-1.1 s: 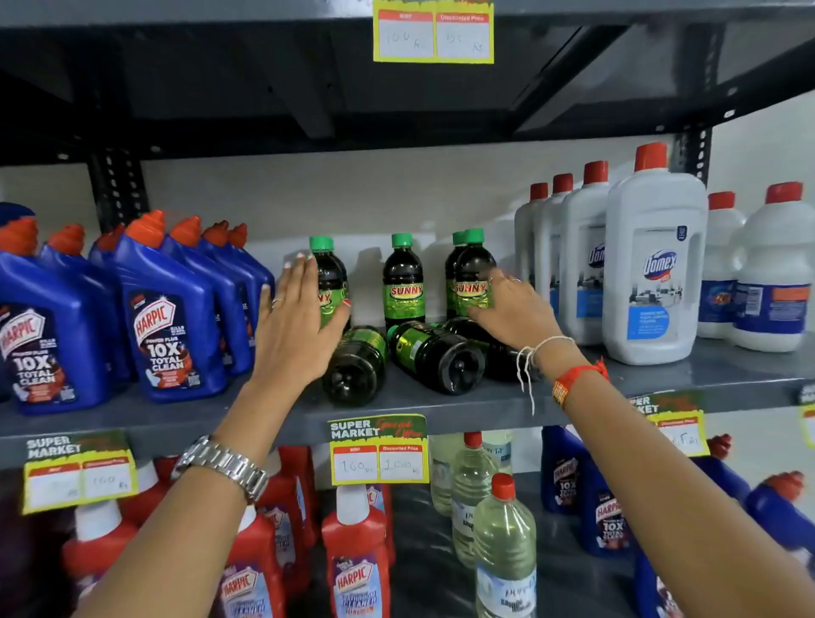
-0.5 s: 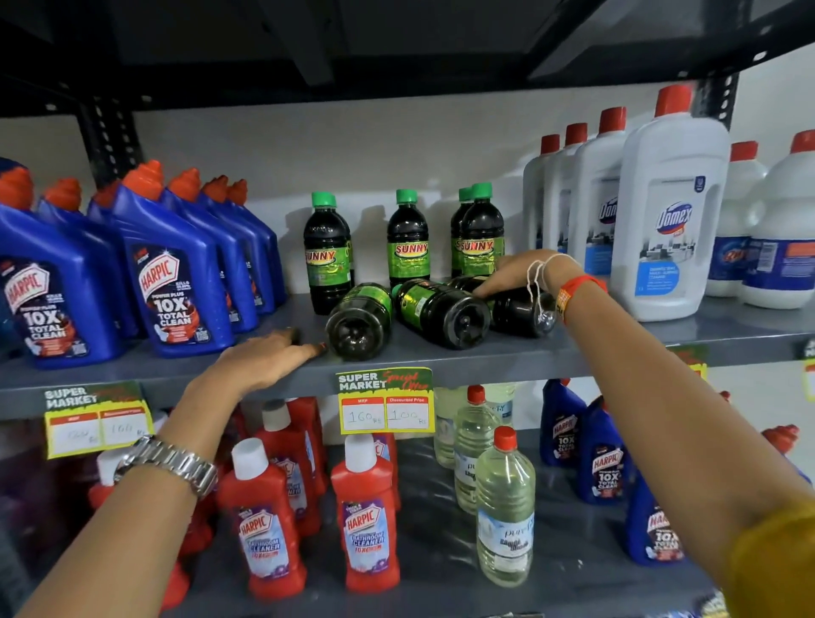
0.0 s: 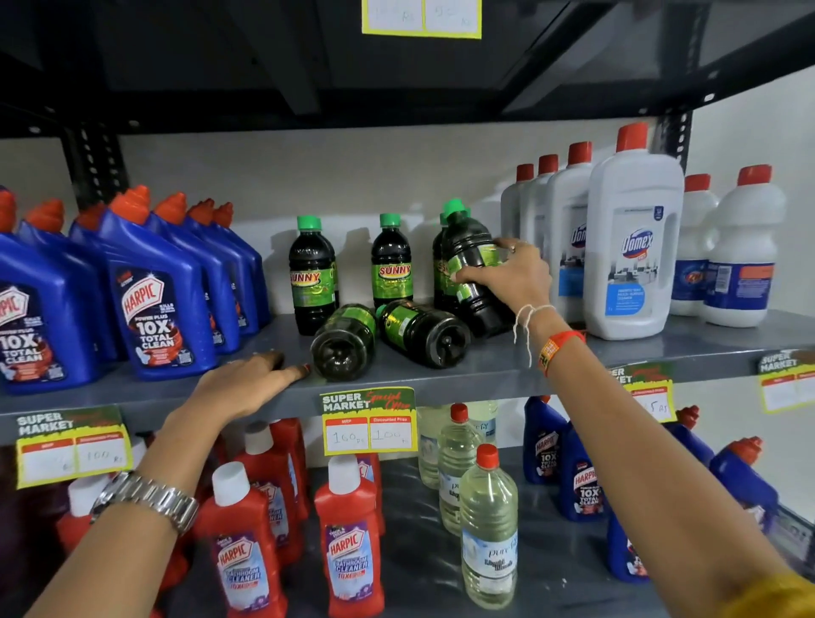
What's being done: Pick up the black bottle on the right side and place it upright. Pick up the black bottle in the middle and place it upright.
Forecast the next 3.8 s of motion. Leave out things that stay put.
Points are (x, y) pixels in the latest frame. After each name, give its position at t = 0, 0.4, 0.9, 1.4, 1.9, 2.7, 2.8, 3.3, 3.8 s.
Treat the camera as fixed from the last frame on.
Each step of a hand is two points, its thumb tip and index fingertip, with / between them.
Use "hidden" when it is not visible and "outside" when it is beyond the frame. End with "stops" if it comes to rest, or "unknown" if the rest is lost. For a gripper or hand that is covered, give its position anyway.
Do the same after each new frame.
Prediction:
black Sunny bottle with green cap: (423, 333) (423, 333) (423, 333) (423, 333) (423, 333) (423, 333) (419, 338) (410, 302) (401, 287)
left hand: (307, 365)/(290, 357) (291, 373)/(291, 352) (287, 379)/(296, 350) (294, 372)/(291, 353) (289, 379)/(294, 353) (299, 365)/(290, 352) (294, 373)/(292, 355) stops
right hand: (453, 273)/(493, 246) (458, 287)/(507, 253) (456, 296)/(512, 262) (450, 294)/(507, 266) (454, 295)/(517, 267) (377, 301)/(399, 250) (378, 327)/(401, 290) (382, 298)/(418, 270) (372, 293)/(428, 248)

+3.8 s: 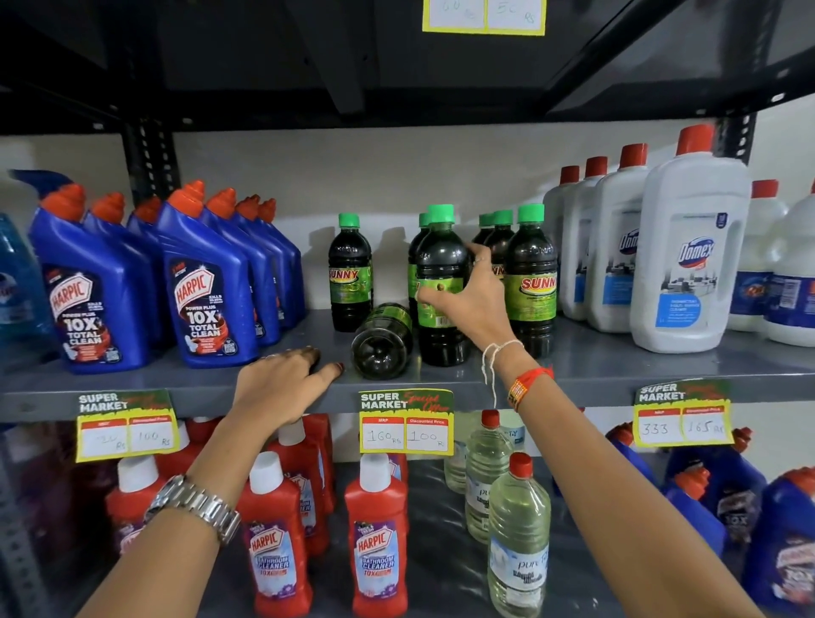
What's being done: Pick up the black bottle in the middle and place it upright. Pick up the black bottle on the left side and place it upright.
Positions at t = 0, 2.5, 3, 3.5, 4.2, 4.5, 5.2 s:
black Sunny bottle with green cap: (383, 342) (382, 351) (348, 277) (348, 289) stops
left hand: (337, 369)/(327, 353) (331, 369)/(313, 358) (335, 368)/(313, 352) (335, 369)/(311, 357) (333, 368)/(312, 357) (334, 366)/(313, 349) (359, 346)/(340, 308)
right hand: (413, 292)/(470, 249) (343, 309)/(371, 294) (326, 294)/(360, 246) (315, 316)/(385, 262) (317, 322)/(371, 292) (337, 326)/(368, 289) (435, 345)/(481, 295)

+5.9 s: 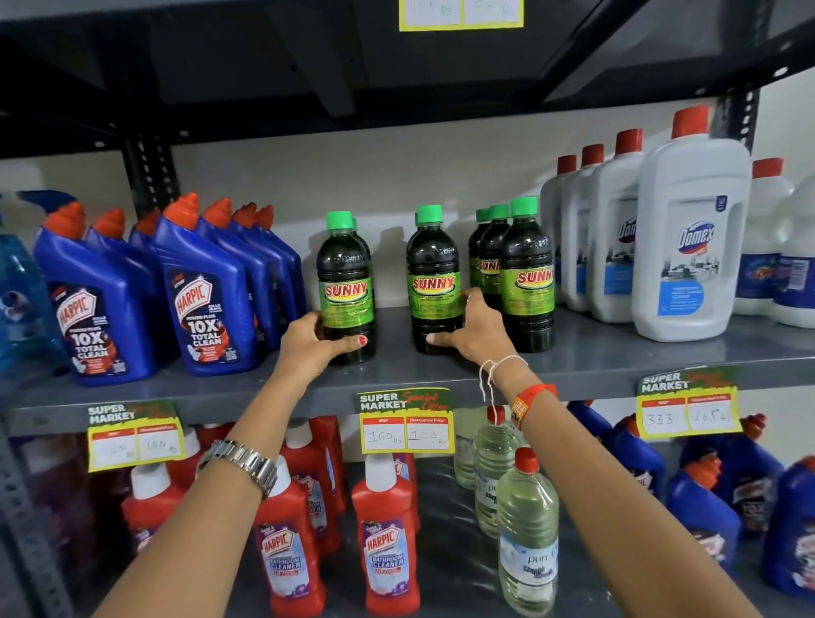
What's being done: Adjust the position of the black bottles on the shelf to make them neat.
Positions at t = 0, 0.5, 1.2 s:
left hand: (366, 341)/(339, 317) (347, 354)/(292, 322) (338, 367)/(298, 364)
right hand: (428, 339)/(460, 301) (503, 297)/(541, 270) (501, 332)/(547, 295)

